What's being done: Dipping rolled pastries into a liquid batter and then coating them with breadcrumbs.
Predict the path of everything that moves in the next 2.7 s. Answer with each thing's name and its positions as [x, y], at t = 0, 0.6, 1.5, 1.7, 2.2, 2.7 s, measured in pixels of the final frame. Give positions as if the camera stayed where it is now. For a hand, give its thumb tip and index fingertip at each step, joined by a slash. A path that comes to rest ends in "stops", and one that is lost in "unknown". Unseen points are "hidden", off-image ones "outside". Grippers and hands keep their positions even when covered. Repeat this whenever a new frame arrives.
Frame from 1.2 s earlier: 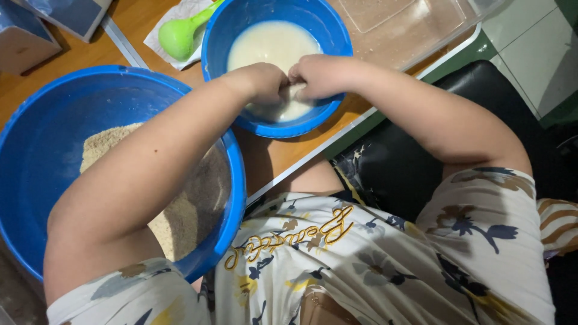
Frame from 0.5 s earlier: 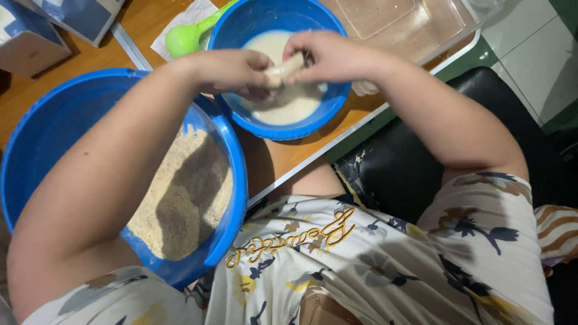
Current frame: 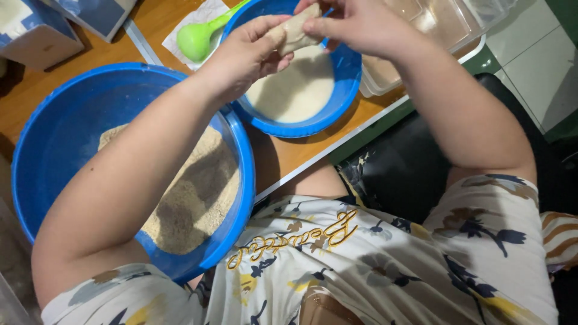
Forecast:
pale rolled pastry: [294, 30] [289, 24] [196, 76] [162, 122] [180, 157] [177, 154]
left hand: [280, 30]/[294, 17] [278, 27]/[289, 13] [175, 87]/[186, 75] [142, 132]/[154, 120] [166, 165]/[164, 158] [119, 131]/[100, 141]
right hand: [307, 26]/[301, 13] [308, 24]/[304, 18] [203, 71]/[191, 57] [164, 117]/[157, 108] [175, 155]/[175, 151] [140, 119]/[154, 111]

